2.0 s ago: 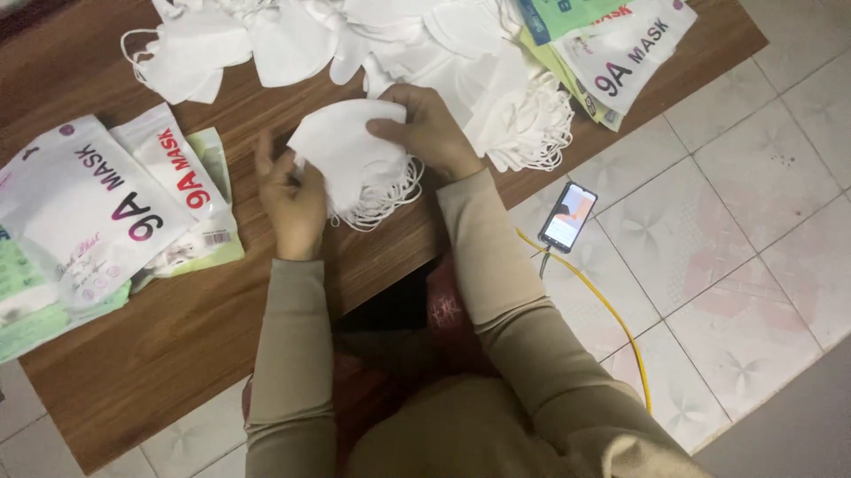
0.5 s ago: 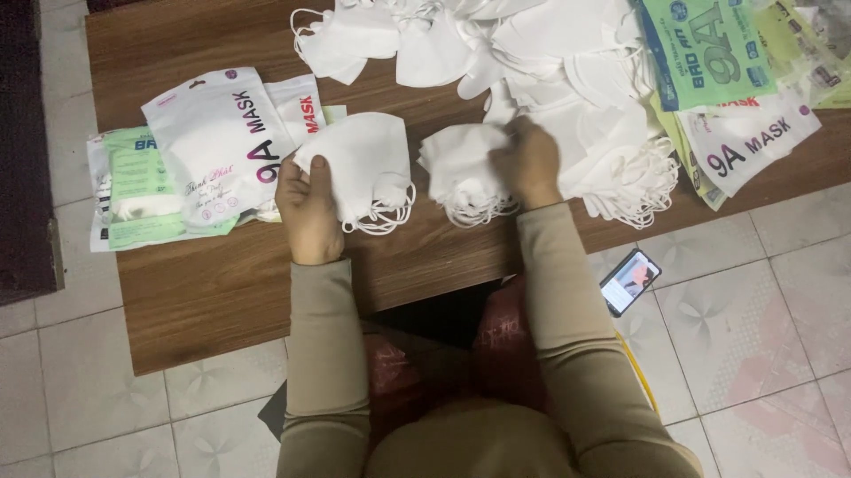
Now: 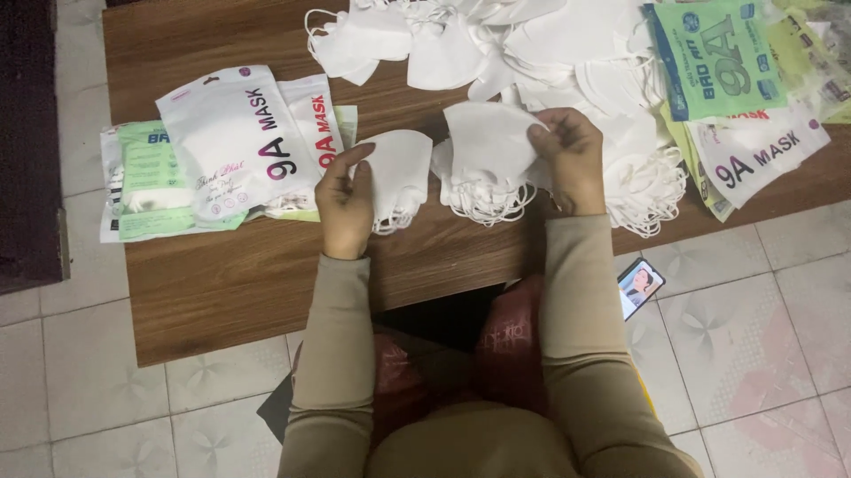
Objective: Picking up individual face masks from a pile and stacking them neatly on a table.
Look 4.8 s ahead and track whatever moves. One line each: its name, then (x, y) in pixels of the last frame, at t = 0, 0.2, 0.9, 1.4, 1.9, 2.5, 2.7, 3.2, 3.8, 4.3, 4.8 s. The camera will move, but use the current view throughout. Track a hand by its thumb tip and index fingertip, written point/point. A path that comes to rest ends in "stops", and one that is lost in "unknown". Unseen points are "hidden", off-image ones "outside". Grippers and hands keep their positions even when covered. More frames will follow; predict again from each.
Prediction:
stack of white face masks: (395, 175) (400, 174) (412, 178) (400, 172) (393, 180) (417, 187) (396, 172) (393, 171) (398, 185) (419, 186) (421, 179)
white face mask: (489, 143) (479, 160) hidden hidden hidden hidden hidden hidden hidden hidden hidden
white face mask: hidden hidden hidden (477, 154) (460, 169) (424, 178) hidden hidden hidden hidden hidden
white face mask: hidden hidden hidden hidden hidden hidden (474, 153) (476, 138) (440, 168) (422, 174) hidden
left hand: (363, 165)/(372, 146) (370, 165)/(373, 147) (388, 163)/(375, 136) (372, 164)/(376, 149) (388, 166)/(391, 154) (403, 174)/(409, 163) (371, 166)/(372, 150) (368, 164)/(370, 149) (401, 168)/(397, 158) (403, 174)/(409, 162) (398, 165)/(396, 144)
right hand: (530, 126)/(535, 115) (510, 141)/(514, 131) (486, 131)/(494, 122) (488, 163)/(512, 126) (475, 146)/(478, 138) (452, 143)/(450, 141) (487, 151)/(501, 124) (485, 153)/(496, 137) (449, 178)/(462, 142) (440, 174)/(448, 129) (478, 168)/(505, 127)

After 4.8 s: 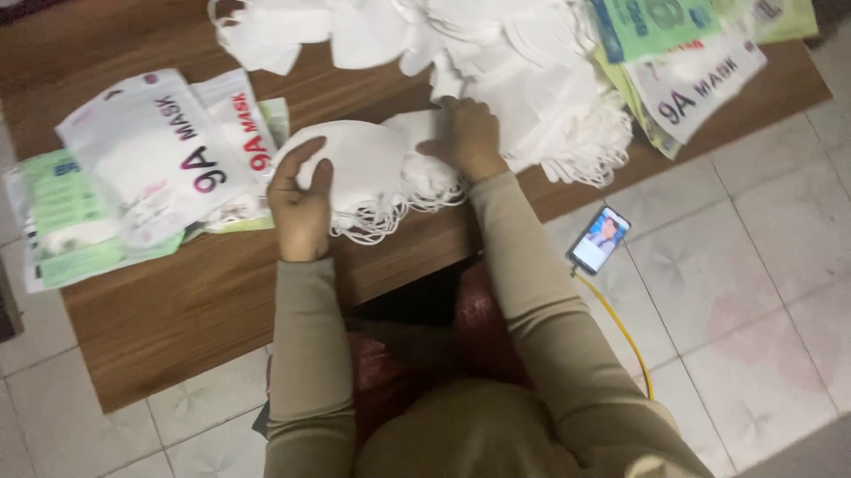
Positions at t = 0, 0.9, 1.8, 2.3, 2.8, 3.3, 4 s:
stack of white face masks: (356, 173) (346, 168) (341, 184) (359, 180) (356, 179) (358, 181) (340, 178)
white face mask: hidden (454, 98) (400, 144) (403, 113) (412, 111) (364, 170) hidden
left hand: (328, 162)/(321, 140) (317, 163)/(320, 147) (307, 159)/(312, 156) (299, 145)/(339, 150) (324, 160)/(306, 131) (333, 154)/(340, 153) (298, 161)/(297, 143)
right hand: (419, 150)/(439, 102) (461, 98)/(473, 73) (399, 135)/(408, 114) (404, 121)/(408, 94) (417, 117)/(429, 93) (355, 176)/(364, 142) (415, 161)/(436, 103)

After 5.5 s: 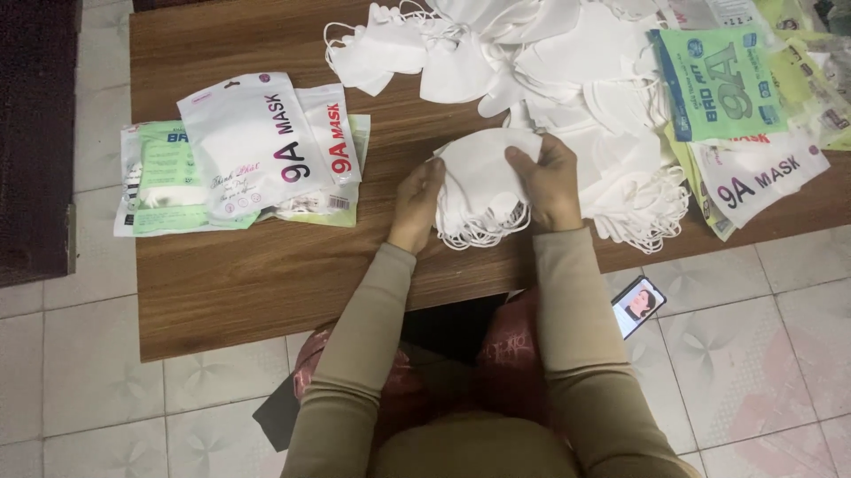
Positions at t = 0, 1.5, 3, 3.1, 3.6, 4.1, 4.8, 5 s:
stack of white face masks: (484, 181) (374, 147) (401, 171) (407, 173) (418, 185) (417, 181) (404, 170) (401, 168)
white face mask: hidden hidden (511, 148) (502, 152) (456, 171) (485, 174) hidden hidden
left hand: (438, 161)/(446, 161) (331, 161)/(339, 160) (372, 167)/(376, 155) (376, 167)/(381, 155) (413, 172)/(418, 161) (397, 168)/(402, 157) (379, 165)/(371, 145) (372, 162)/(366, 145)
right hand: (502, 146)/(511, 141) (449, 204)/(476, 153) (531, 142)/(538, 131) (524, 144)/(524, 135) (474, 163)/(477, 154) (504, 160)/(505, 152) (498, 169)/(525, 137) (497, 181)/(524, 143)

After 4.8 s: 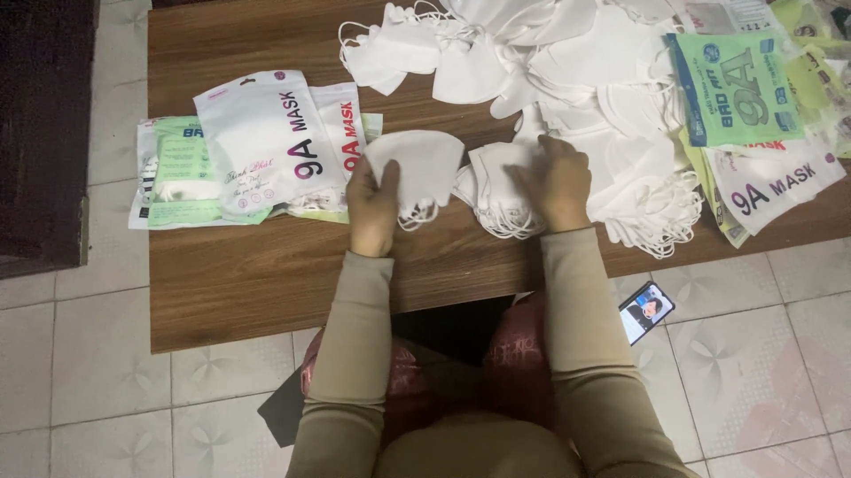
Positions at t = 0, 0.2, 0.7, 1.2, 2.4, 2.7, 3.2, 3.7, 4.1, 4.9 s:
stack of white face masks: (418, 169) (415, 166) (416, 169) (422, 181) (427, 174) (425, 179) (438, 196) (430, 186) (416, 180) (420, 183)
white face mask: hidden (499, 170) (516, 158) (469, 179) hidden hidden hidden hidden hidden hidden
white face mask: hidden hidden hidden hidden (517, 139) (491, 174) (452, 190) hidden hidden hidden
white face mask: hidden hidden hidden hidden hidden hidden hidden (496, 173) (505, 165) (481, 191)
left hand: (394, 163)/(386, 143) (386, 160)/(381, 143) (390, 158)/(390, 146) (417, 165)/(415, 153) (394, 168)/(400, 148) (407, 169)/(413, 157) (431, 177)/(415, 148) (412, 172)/(415, 159) (402, 168)/(406, 158) (397, 162)/(404, 161)
right hand: (511, 169)/(540, 138) (510, 182)/(538, 144) (547, 136)/(544, 128) (483, 155)/(481, 147) (526, 149)/(539, 133) (498, 174)/(505, 148) (456, 186)/(465, 156) (507, 178)/(525, 139) (530, 149)/(532, 140) (490, 186)/(490, 153)

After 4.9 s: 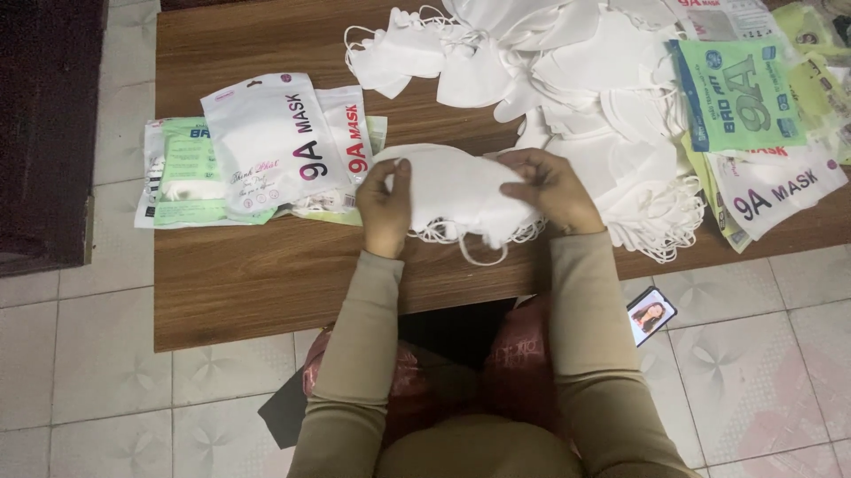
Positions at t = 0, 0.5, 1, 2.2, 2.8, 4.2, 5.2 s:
stack of white face masks: (425, 186) (426, 191) (441, 198) (440, 192) (447, 200) (435, 192) (454, 202)
white face mask: (487, 194) (493, 181) (468, 188) hidden hidden hidden hidden
left hand: (403, 164)/(410, 163) (416, 169)/(418, 165) (426, 167)/(424, 169) (412, 166)/(408, 164) (425, 173)/(417, 172) (399, 167)/(399, 166) (425, 176)/(423, 170)
right hand: (496, 189)/(495, 156) (515, 165)/(517, 153) (487, 177)/(490, 159) (507, 157)/(519, 144) (536, 161)/(539, 145) (540, 177)/(543, 164) (480, 173)/(484, 165)

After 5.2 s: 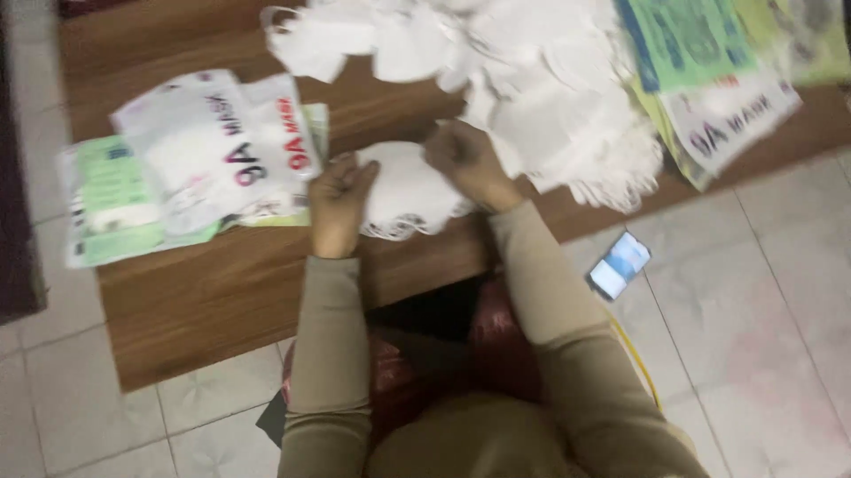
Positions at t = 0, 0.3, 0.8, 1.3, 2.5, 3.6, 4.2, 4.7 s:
stack of white face masks: (403, 186) (394, 172) (393, 170) (388, 170) (389, 164) (381, 165) (390, 169) (401, 194)
white face mask: hidden hidden (460, 143) (465, 134) (395, 156) hidden hidden hidden
white face mask: hidden hidden hidden hidden hidden (466, 144) (463, 122) (415, 185)
left hand: (367, 163)/(364, 156) (357, 153)/(351, 160) (355, 153)/(350, 150) (356, 154)/(354, 155) (338, 150)/(343, 147) (345, 155)/(317, 126) (356, 149)/(359, 142) (384, 161)/(384, 159)
right hand: (425, 152)/(428, 143) (464, 125)/(467, 106) (483, 136)/(486, 132) (491, 109)/(492, 111) (436, 149)/(440, 128) (473, 125)/(477, 107) (491, 103)/(491, 102) (408, 154)/(409, 144)

